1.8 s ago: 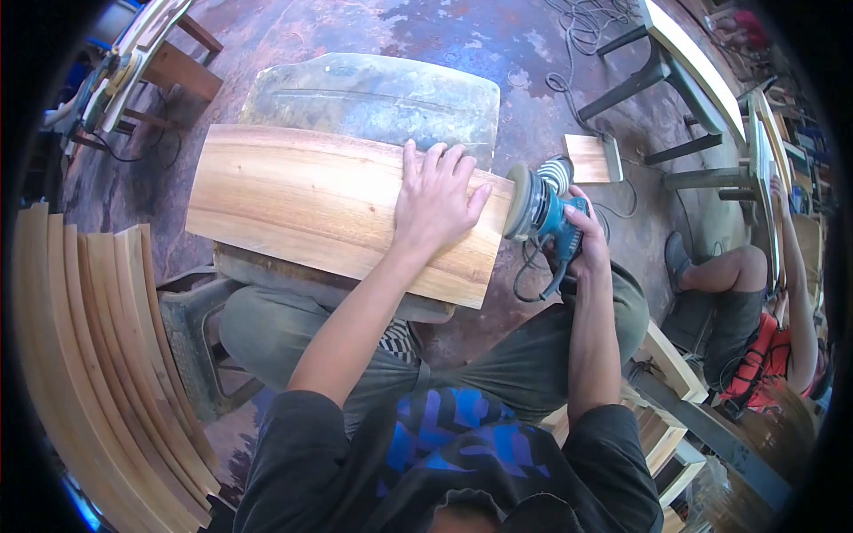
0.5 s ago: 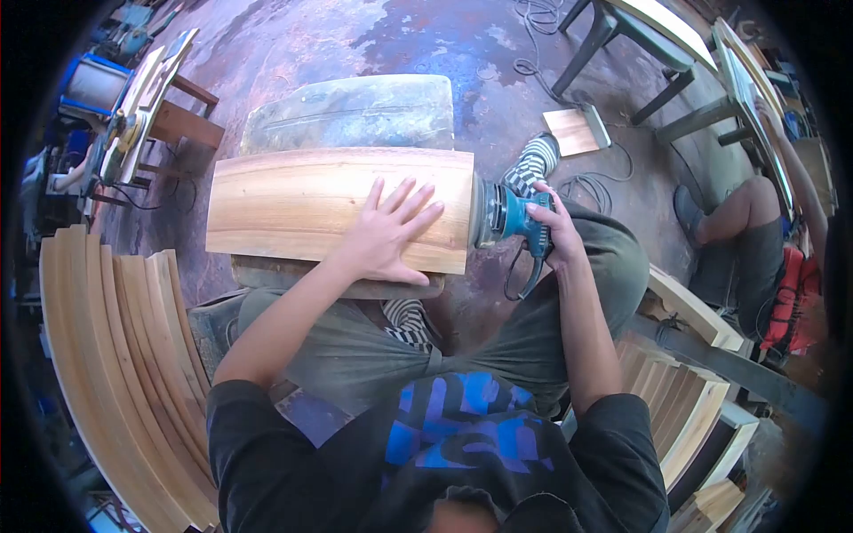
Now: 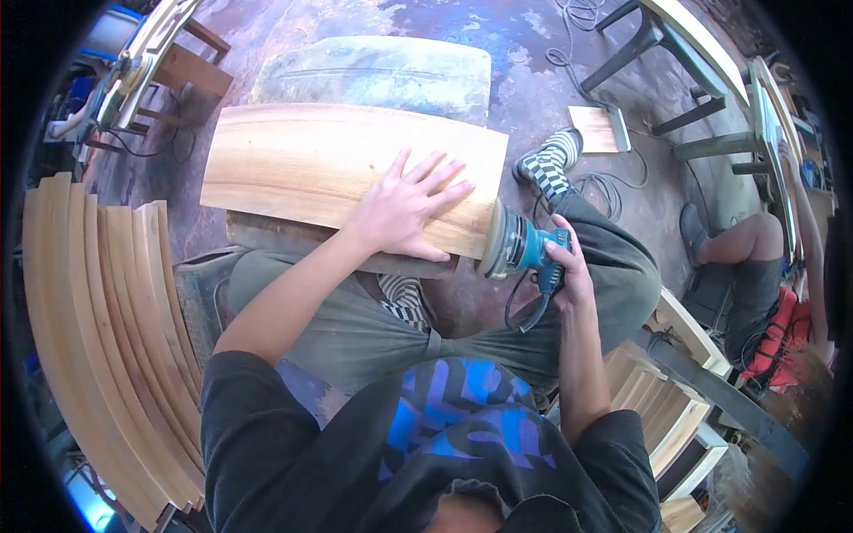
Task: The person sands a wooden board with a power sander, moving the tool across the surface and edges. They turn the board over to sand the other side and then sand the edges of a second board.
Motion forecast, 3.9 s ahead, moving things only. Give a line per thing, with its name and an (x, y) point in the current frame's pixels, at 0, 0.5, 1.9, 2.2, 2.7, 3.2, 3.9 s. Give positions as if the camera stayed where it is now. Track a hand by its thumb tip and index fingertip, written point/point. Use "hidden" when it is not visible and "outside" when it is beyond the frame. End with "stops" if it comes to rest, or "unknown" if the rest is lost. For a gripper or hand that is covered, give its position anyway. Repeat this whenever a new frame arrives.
teal orbital sander: (525, 245) (524, 249) (527, 222) (522, 243) (524, 228) (527, 207) (524, 241)
wide curved wooden board: (352, 175) (348, 174) (398, 166) (413, 172) (430, 174) stops
right hand: (548, 242)/(553, 214) (551, 245)/(556, 218) (540, 224)/(556, 196) (535, 249)/(552, 220) (538, 235)/(555, 206) (543, 211)/(559, 185) (538, 247)/(553, 217)

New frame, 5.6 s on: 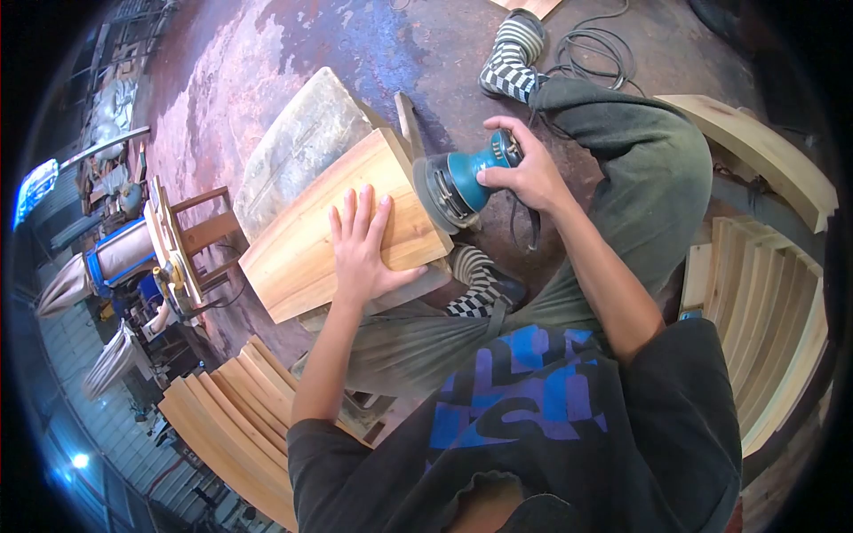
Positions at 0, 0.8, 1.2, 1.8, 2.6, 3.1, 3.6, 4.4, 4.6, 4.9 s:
teal orbital sander: (464, 183) (484, 217) (478, 205) (467, 188) (420, 87) (540, 91) (507, 150) (477, 120) (473, 107) (471, 100)
wide curved wooden board: (348, 228) (346, 232) (345, 230) (344, 229) (336, 237) (339, 211) (358, 214) (323, 246) stops
left hand: (426, 262)/(387, 192) (426, 263)/(386, 192) (426, 262)/(386, 192) (425, 261)/(386, 193) (296, 240)/(274, 234) (258, 252)/(246, 272) (257, 247)/(248, 267) (381, 192)/(329, 157) stops
right hand: (482, 176)/(487, 124) (504, 212)/(503, 162) (496, 198)/(497, 148) (486, 185)/(488, 131) (461, 58)/outside (581, 83)/outside (528, 140)/(530, 85) (477, 107)/(480, 73) (474, 89)/(476, 61) (470, 82)/(474, 55)

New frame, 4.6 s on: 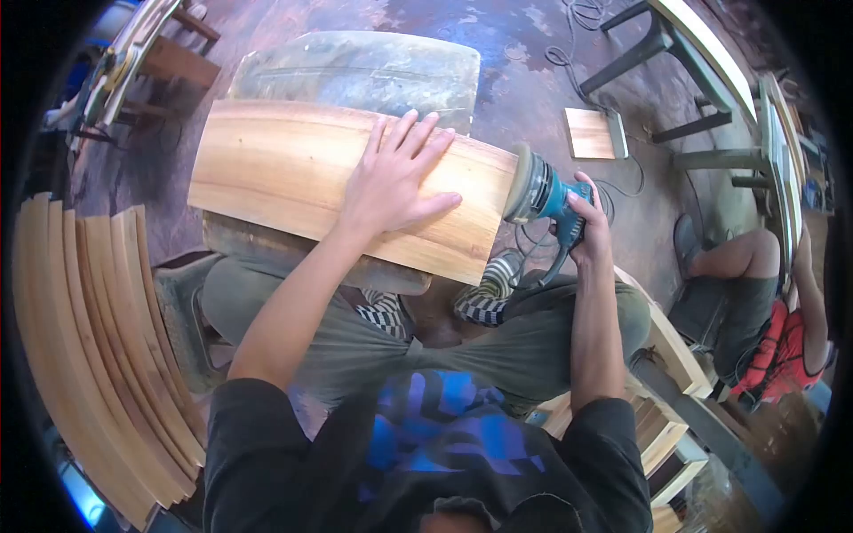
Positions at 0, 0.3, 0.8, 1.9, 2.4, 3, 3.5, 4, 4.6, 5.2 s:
teal orbital sander: (549, 193) (551, 188) (554, 180) (548, 197) (544, 191) (539, 194) (529, 211) (545, 215) (548, 221) (554, 194)
wide curved wooden board: (350, 183) (348, 180) hidden (371, 176) (425, 180) (428, 177) (430, 175) (438, 189) (462, 190) (456, 194)
right hand: (571, 190)/(575, 170) (573, 184)/(576, 166) (575, 177)/(579, 157) (573, 195)/(584, 169) (564, 197)/(576, 171) (556, 199)/(569, 174) (544, 213)/(563, 187) (565, 222)/(577, 190) (562, 230)/(575, 205) (572, 202)/(582, 182)

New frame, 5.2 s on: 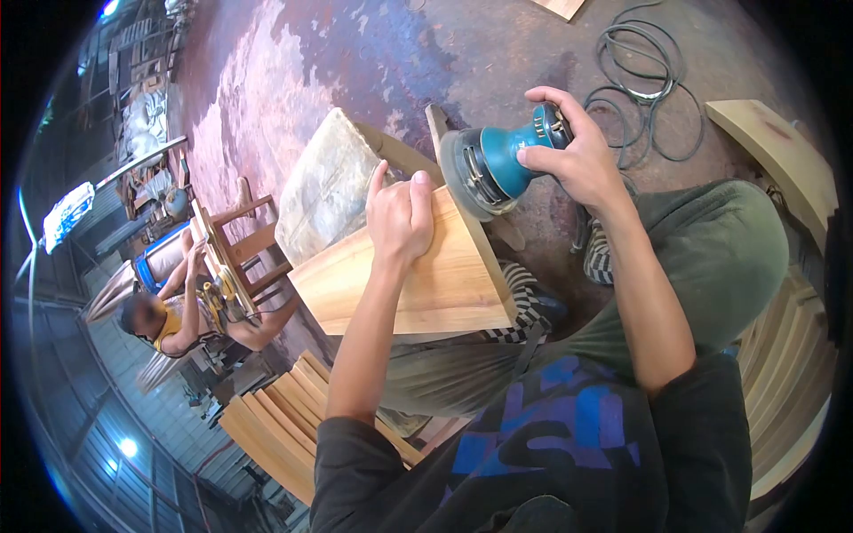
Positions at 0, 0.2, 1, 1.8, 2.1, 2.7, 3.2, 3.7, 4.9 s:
teal orbital sander: (500, 163) (503, 165) (533, 223) (497, 157) (495, 150) (526, 219) (517, 196) (509, 181) (506, 170)
right hand: (525, 151)/(530, 97) (527, 153)/(531, 101) (559, 216)/(558, 156) (521, 145)/(525, 92) (514, 135)/(519, 79) (548, 210)/(550, 146) (542, 189)/(545, 129) (534, 171)/(537, 111) (529, 158)/(533, 106)

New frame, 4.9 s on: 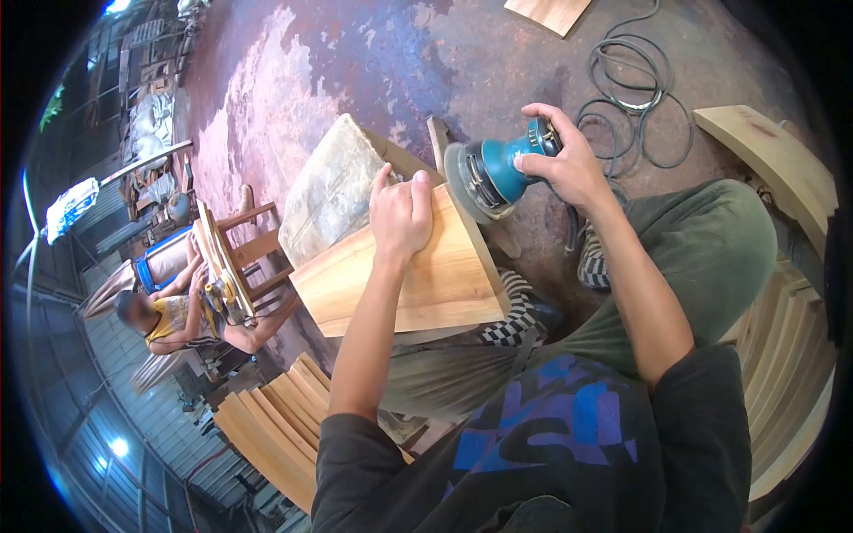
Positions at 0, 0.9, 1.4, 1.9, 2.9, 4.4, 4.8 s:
teal orbital sander: (500, 171) (515, 201) (518, 209) (495, 161) (517, 205) (517, 214) (492, 165)
right hand: (520, 158)/(524, 113) (534, 187)/(534, 139) (536, 189)/(536, 143) (514, 147)/(521, 100) (536, 197)/(546, 145) (536, 206)/(546, 156) (511, 149)/(521, 105)

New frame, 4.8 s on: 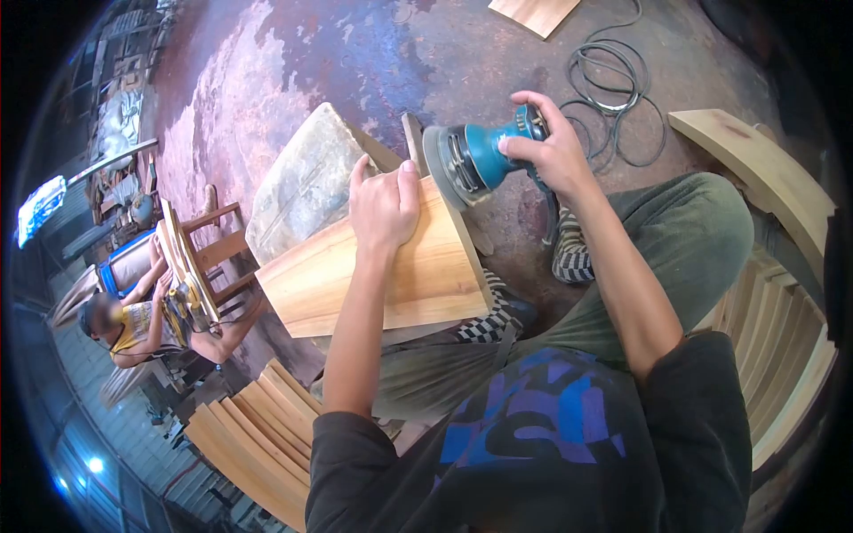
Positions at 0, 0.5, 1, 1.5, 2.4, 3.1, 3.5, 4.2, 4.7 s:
teal orbital sander: (481, 156) (508, 218) (534, 239) (512, 206) (524, 231) (518, 224) (507, 198) (517, 230) (533, 283)
wide curved wooden board: (377, 264) (379, 269) (374, 254) (378, 247) (359, 261) (369, 254) (379, 245) (379, 248) (374, 255)
left hand: (406, 160)/(411, 187) (407, 159)/(408, 189) (396, 128)/(392, 161) (414, 128)/(402, 151) (410, 127)/(399, 153) (412, 127)/(403, 150) stops
right hand: (503, 141)/(512, 98) (529, 207)/(535, 158) (560, 231)/(565, 171) (533, 197)/(537, 144) (538, 225)/(544, 174) (537, 215)/(544, 166) (528, 188)/(535, 140) (540, 222)/(546, 173) (556, 277)/(561, 230)

